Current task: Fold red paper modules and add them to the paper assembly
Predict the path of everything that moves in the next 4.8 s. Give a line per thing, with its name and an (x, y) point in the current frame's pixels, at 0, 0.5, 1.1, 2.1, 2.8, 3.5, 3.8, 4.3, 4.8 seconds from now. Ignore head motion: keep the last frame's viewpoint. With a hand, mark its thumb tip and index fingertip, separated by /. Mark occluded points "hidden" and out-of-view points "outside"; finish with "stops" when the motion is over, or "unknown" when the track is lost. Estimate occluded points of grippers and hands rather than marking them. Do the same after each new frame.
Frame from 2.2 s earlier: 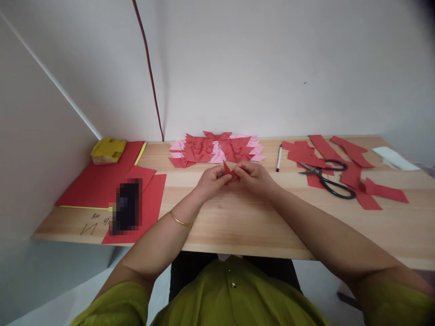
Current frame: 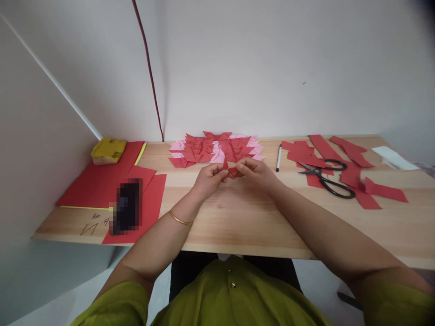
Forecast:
left hand: (231, 171)/(230, 173) (230, 171)/(229, 172) (233, 175)/(233, 175) (232, 177)/(232, 179) (232, 175)/(233, 175) (233, 177)/(228, 180) (233, 178)/(228, 182) (231, 175)/(228, 176) (232, 174)/(227, 174)
right hand: (236, 168)/(235, 173) (237, 166)/(233, 171) (232, 173)/(231, 171) (232, 175)/(232, 174) (233, 173)/(233, 174) (233, 173)/(234, 175) (233, 171)/(236, 179) (230, 175)/(229, 172) (230, 174)/(228, 171)

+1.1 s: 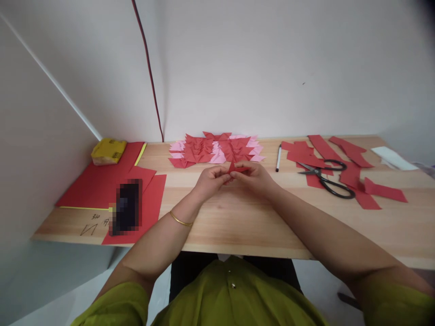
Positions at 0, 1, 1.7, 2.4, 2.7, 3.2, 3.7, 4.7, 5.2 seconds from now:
small folded red paper module: (235, 168) (233, 169) (231, 168) (233, 169) (233, 169) (232, 168) (230, 168) (219, 164) (214, 164)
left hand: (233, 176)/(233, 175) (232, 177)/(232, 179) (232, 175)/(232, 175) (233, 177)/(228, 180) (233, 178)/(228, 182) (231, 175)/(228, 177) (232, 175)/(227, 174) (221, 167)/(213, 165) (216, 161)/(209, 159)
right hand: (232, 173)/(231, 172) (232, 175)/(232, 174) (233, 173)/(233, 174) (233, 173)/(234, 175) (233, 171)/(236, 179) (230, 175)/(229, 172) (230, 174)/(228, 171) (214, 167)/(220, 171) (208, 144)/(215, 154)

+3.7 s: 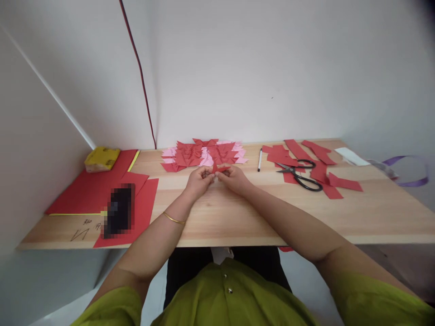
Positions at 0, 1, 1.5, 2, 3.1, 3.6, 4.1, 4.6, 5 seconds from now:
small folded red paper module: (217, 169) (207, 166) (203, 167) (205, 160) (212, 161) stops
left hand: (218, 175)/(214, 175) (208, 169)/(202, 167) (204, 163)/(197, 162) (207, 158)/(202, 158) (214, 165)/(213, 167) (214, 166)/(212, 168) (214, 164)/(210, 165) stops
right hand: (216, 174)/(215, 172) (203, 169)/(208, 173) (197, 149)/(203, 157) (202, 159)/(208, 160) (210, 161)/(214, 163) (212, 159)/(215, 166) (211, 160)/(216, 164) (210, 162)/(212, 160) (211, 162)/(214, 159)

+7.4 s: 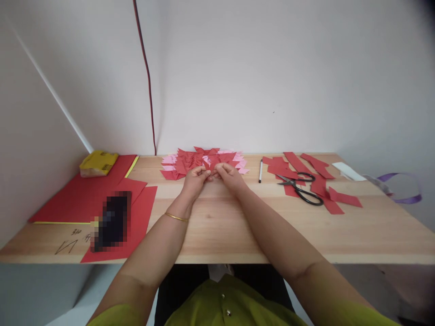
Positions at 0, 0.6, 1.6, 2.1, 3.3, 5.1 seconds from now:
right hand: (217, 166)/(215, 171) (212, 173)/(213, 174) (211, 175)/(211, 179) (211, 177)/(211, 181) (212, 172)/(215, 170) (212, 172)/(216, 169)

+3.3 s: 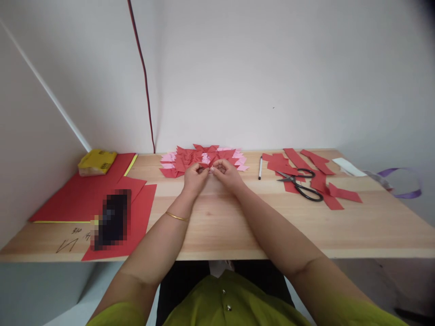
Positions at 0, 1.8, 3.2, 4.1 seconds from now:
small folded red paper module: (208, 168) (209, 169) (210, 175) (211, 176)

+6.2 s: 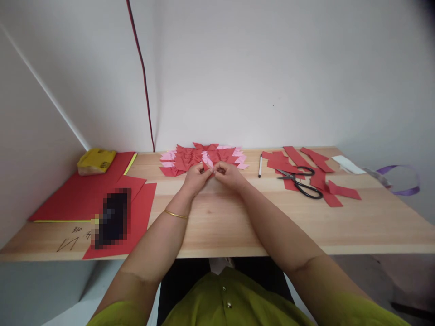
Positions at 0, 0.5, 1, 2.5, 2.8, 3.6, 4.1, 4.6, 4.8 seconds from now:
right hand: (214, 173)/(216, 174) (215, 172)/(216, 173) (216, 168)/(216, 170) (214, 166)/(216, 168) (214, 167)/(216, 168) (216, 170)/(216, 165) (217, 168)/(216, 164) (219, 169)/(216, 168) (217, 169)/(215, 168)

